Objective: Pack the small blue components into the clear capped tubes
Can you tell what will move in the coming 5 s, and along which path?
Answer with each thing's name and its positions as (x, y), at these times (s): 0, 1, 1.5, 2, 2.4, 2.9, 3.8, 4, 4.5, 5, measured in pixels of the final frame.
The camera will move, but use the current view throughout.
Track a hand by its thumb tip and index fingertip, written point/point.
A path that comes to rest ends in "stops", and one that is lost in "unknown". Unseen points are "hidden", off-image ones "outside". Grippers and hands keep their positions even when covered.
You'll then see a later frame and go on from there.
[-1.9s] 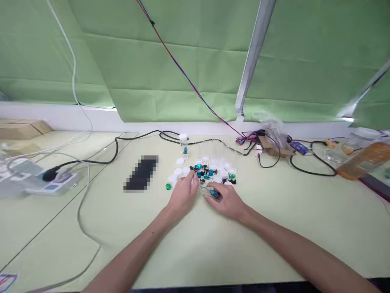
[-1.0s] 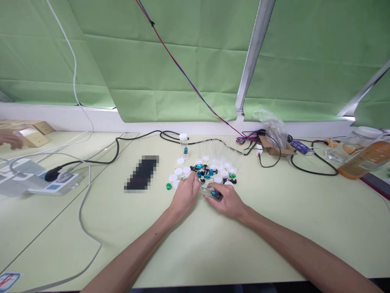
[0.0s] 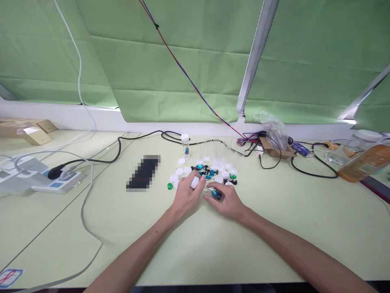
clear tube with blue component inside: (210, 190) (210, 190) (212, 182) (183, 163) (169, 146) (176, 149) stops
white tube cap: (195, 182) (195, 182) (201, 172) (175, 152) (167, 134) (175, 139) stops
left hand: (204, 178)/(201, 184) (205, 178)/(202, 184) (213, 184)/(213, 183) (187, 162)/(183, 163) (173, 144)/(169, 143) (179, 149)/(175, 148) (186, 164)/(184, 164) (193, 172)/(195, 173) (201, 185)/(205, 179) (202, 185)/(204, 177)
right hand: (206, 197)/(206, 189) (206, 197)/(205, 187) (209, 189)/(209, 180) (209, 187)/(208, 181) (209, 187)/(206, 188) (209, 187)/(207, 190) (210, 187)/(208, 191) (210, 187)/(208, 189) (214, 184)/(209, 181) (213, 184)/(209, 180)

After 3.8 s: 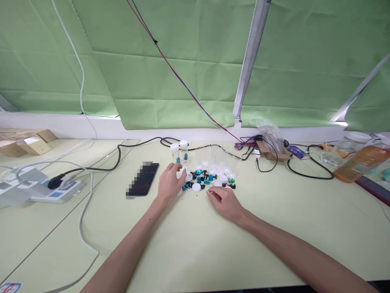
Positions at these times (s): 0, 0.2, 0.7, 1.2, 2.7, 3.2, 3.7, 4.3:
left hand: (185, 169)/(183, 170) (193, 178)/(194, 178) (200, 190)/(205, 184) (201, 190)/(203, 182) (199, 182)/(201, 184) (201, 184)/(203, 185) (205, 190)/(209, 188) (204, 191)/(210, 190)
right hand: (209, 192)/(207, 196) (210, 192)/(207, 194) (213, 189)/(208, 186) (212, 189)/(208, 185) (209, 193)/(205, 188) stops

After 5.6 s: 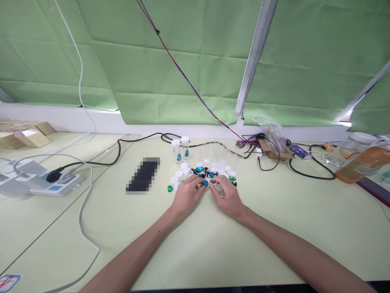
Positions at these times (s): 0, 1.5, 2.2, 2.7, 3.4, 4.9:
small blue component: (205, 183) (199, 176) (199, 176) (199, 176) (200, 177) (204, 181)
left hand: (203, 184)/(207, 183) (205, 177)/(199, 179) (206, 178)/(200, 179) (206, 178)/(200, 180) (206, 179)/(200, 180) (208, 184)/(205, 182)
right hand: (213, 186)/(210, 184) (213, 188)/(209, 185) (213, 188)/(210, 186) (213, 188)/(211, 187) (212, 187)/(211, 187) (219, 178)/(217, 180)

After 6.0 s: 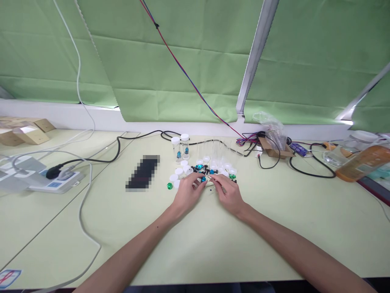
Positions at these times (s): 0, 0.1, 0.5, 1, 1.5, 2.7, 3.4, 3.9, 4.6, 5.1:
small blue component: (204, 179) (203, 180) (204, 181) (204, 184) hidden (206, 188) (207, 187) (207, 188) (203, 180) (198, 173)
left hand: (206, 181)/(207, 178) (205, 181)/(207, 179) (205, 182)/(210, 180) (203, 184)/(210, 183) (202, 184)/(210, 184) (208, 189)/(214, 189) (209, 188)/(211, 190) (210, 189)/(211, 188) (208, 181)/(207, 176) (203, 174)/(201, 172)
right hand: (215, 183)/(208, 177) (215, 182)/(208, 177) (214, 183)/(207, 178) (210, 185)/(209, 180) (209, 186)/(210, 181) (214, 182)/(215, 181) (214, 182)/(213, 185) (213, 182)/(213, 185) (217, 179)/(214, 179) (210, 187)/(206, 187)

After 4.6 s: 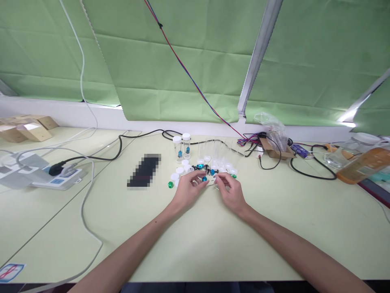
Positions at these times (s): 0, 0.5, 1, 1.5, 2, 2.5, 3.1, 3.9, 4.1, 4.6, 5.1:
small blue component: (204, 179) (199, 173) (199, 173) (200, 175) (200, 176) (201, 176) (206, 179) (211, 184) stops
left hand: (209, 180)/(208, 175) (204, 173)/(202, 172) (204, 174)/(202, 172) (206, 176)/(203, 174) (206, 176)/(203, 174) (207, 177)/(204, 175) (211, 181)/(208, 177) (217, 188)/(216, 182) stops
right hand: (217, 179)/(215, 179) (211, 187)/(206, 187) (208, 192)/(202, 187) (206, 190)/(199, 188) (206, 190)/(202, 192) (208, 188)/(207, 191) (215, 179)/(213, 182) stops

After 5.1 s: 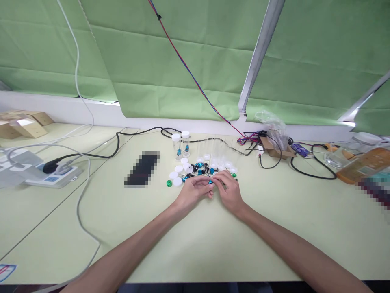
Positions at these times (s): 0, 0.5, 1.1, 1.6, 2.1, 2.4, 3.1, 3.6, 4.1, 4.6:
small blue component: (210, 182) (210, 182) (211, 183) (211, 183) (211, 183) (212, 184) (211, 183) (211, 184) (206, 175) (202, 173)
left hand: (216, 185)/(215, 182) (216, 185)/(215, 181) (217, 186)/(216, 182) (218, 186)/(216, 182) (218, 187)/(217, 183) (217, 188)/(216, 184) (217, 188)/(217, 184) (217, 188)/(217, 183) (211, 178)/(209, 175) (209, 175)/(204, 172)
right hand: (215, 179)/(211, 182) (216, 178)/(213, 178) (213, 178)/(213, 177) (212, 179)/(212, 177) (213, 180)/(212, 177) (213, 180)/(212, 177) (213, 178)/(213, 178) (214, 179)/(213, 178) (219, 173)/(218, 176) (218, 184)/(220, 186)

